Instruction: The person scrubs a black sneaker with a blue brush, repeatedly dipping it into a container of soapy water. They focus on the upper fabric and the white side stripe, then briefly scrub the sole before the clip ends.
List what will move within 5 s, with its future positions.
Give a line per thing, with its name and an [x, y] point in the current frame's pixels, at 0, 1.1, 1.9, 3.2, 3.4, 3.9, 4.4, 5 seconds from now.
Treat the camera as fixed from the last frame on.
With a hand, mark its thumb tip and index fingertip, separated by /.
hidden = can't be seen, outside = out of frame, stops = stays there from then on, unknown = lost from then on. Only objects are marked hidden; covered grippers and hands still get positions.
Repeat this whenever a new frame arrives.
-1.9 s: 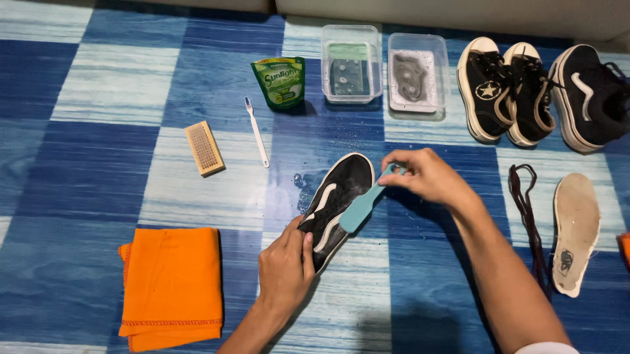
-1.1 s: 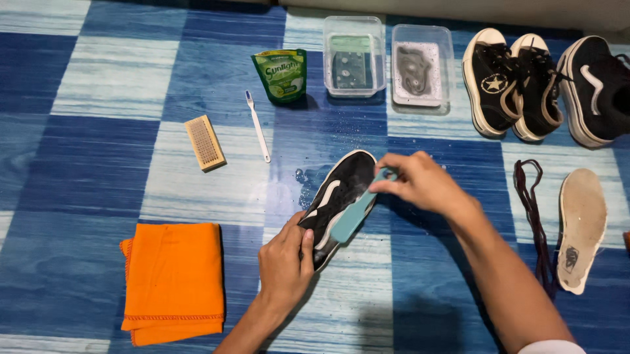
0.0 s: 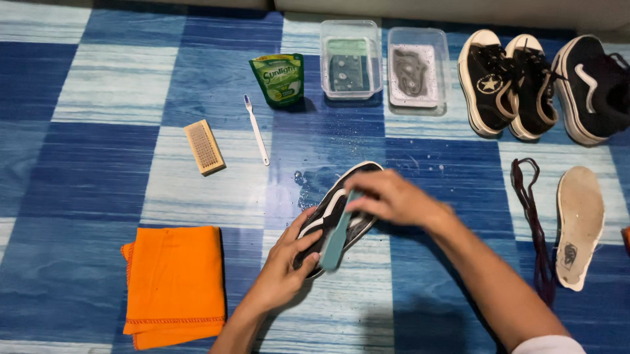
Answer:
black sneaker with white side stripe: [332, 218] [341, 222] [342, 218] [347, 226] [346, 225] [342, 225] [340, 225] [343, 232]
blue scrub brush: [340, 234] [364, 199] [388, 185] [472, 82] [445, 85] [425, 68] [447, 57] [470, 95]
left hand: [319, 254]/[327, 228] [315, 258]/[330, 228] [315, 256]/[324, 223] [300, 254]/[309, 243] [303, 252]/[310, 242] [299, 249]/[306, 243] [314, 254]/[301, 239] [299, 251]/[300, 246]
right hand: [348, 207]/[345, 200] [375, 177]/[379, 169] [401, 166]/[410, 160] [489, 104]/[490, 104] [468, 100]/[467, 94] [430, 82]/[430, 71] [454, 69]/[455, 64] [496, 97]/[486, 111]

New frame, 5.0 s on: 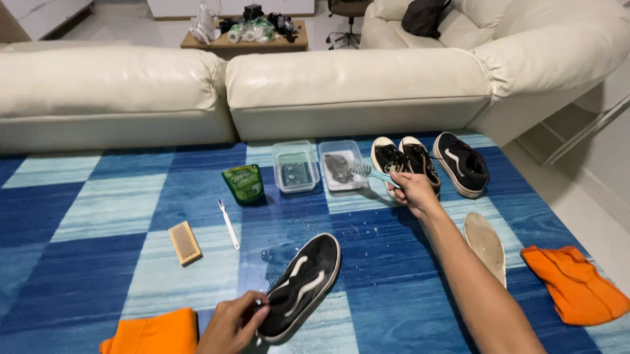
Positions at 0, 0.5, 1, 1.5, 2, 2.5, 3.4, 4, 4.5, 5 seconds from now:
black sneaker with white side stripe: [301, 287] [308, 269] [309, 267] [306, 267] [305, 261] [305, 259] [305, 263] [308, 261] stops
blue scrub brush: [374, 174] [323, 265] [317, 311] [329, 276] [327, 277] [321, 295] [321, 280] [332, 272] [316, 304] [336, 274]
left hand: [266, 309]/[267, 306] [284, 293]/[284, 290] [292, 294]/[291, 289] stops
right hand: [390, 173]/[388, 183] [351, 263]/[342, 260] [315, 301]/[330, 287] [327, 265]/[346, 251] [324, 269]/[343, 256] [318, 286]/[336, 272] [323, 271]/[344, 267] [332, 262]/[349, 255] [316, 293]/[329, 277] [339, 261]/[351, 253]

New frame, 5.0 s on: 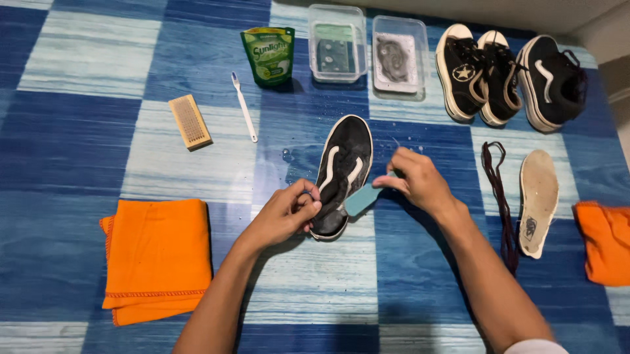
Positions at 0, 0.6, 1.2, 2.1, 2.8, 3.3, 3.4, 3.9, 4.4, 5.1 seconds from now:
blue scrub brush: [368, 196] [353, 208] [348, 200] [347, 188] [343, 200] [344, 204] [347, 188] [350, 171] [357, 163] [359, 188]
left hand: [317, 206]/[319, 201] [321, 207]/[325, 202] [325, 209]/[325, 190] [328, 204]/[321, 207] [327, 206]/[321, 211] [327, 206]/[322, 210] [328, 207]/[323, 211] [334, 214]/[337, 189] [340, 212]/[337, 191] [340, 213]/[336, 191]
right hand: [375, 182]/[391, 176] [358, 195]/[377, 191] [357, 198]/[374, 202] [360, 217]/[352, 186] [354, 243]/[348, 203] [354, 243]/[349, 205] [362, 223]/[353, 186] [360, 207]/[355, 169] [358, 193]/[359, 158] [366, 226]/[363, 187]

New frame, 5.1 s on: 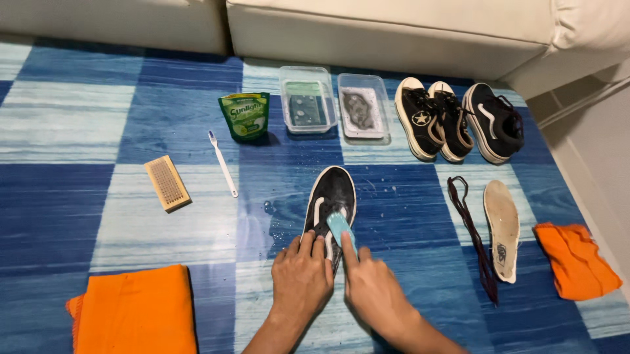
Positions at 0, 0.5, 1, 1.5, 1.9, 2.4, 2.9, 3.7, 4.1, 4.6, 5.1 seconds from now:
blue scrub brush: [342, 232] [348, 172] [309, 99] [309, 108] [323, 110] [340, 218] [343, 215] [351, 204] [348, 201] [334, 218] [339, 235]
right hand: [353, 270]/[346, 231] [362, 190]/[351, 171] [323, 105]/[319, 106] [321, 111]/[323, 112] [333, 110]/[330, 110] [355, 236]/[343, 217] [350, 228]/[346, 217] [358, 216]/[352, 206] [353, 212]/[349, 202] [345, 231]/[332, 219] [349, 247]/[340, 240]

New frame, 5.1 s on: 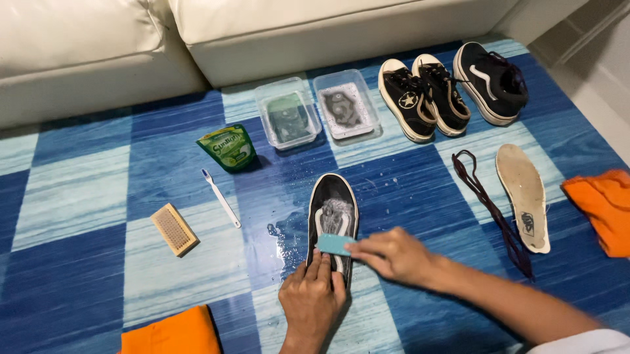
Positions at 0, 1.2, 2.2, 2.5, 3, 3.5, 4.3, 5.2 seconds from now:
blue scrub brush: [343, 246] [342, 245] [348, 207] [346, 219] [351, 213] [349, 214] [350, 235] [347, 233]
right hand: [355, 256]/[344, 251] [354, 257]/[342, 251] [358, 215]/[351, 205] [359, 223]/[348, 217] [359, 220]/[349, 206] [357, 222]/[348, 208] [359, 240]/[348, 228] [357, 240]/[347, 226]

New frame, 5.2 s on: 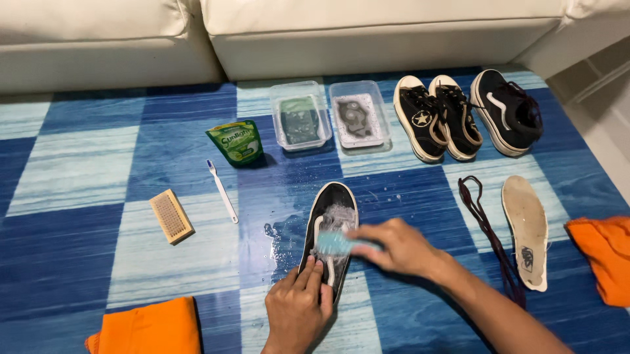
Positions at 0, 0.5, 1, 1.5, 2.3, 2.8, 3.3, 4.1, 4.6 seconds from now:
blue scrub brush: [345, 243] [356, 220] [347, 248] [348, 245] [358, 216] [351, 247] [355, 224] [341, 265] [340, 266]
left hand: [322, 283]/[320, 264] [321, 282]/[320, 267] [321, 281]/[320, 268] [322, 282]/[320, 267] [322, 282]/[321, 266] [320, 282]/[319, 263] [298, 269]/[297, 265] [299, 270]/[298, 270] [296, 267]/[299, 259]
right hand: [354, 252]/[345, 236] [365, 227]/[357, 213] [356, 255]/[346, 242] [357, 253]/[348, 238] [366, 223]/[359, 211] [360, 251]/[349, 241] [361, 235]/[357, 218] [350, 274]/[339, 257] [351, 273]/[342, 262]

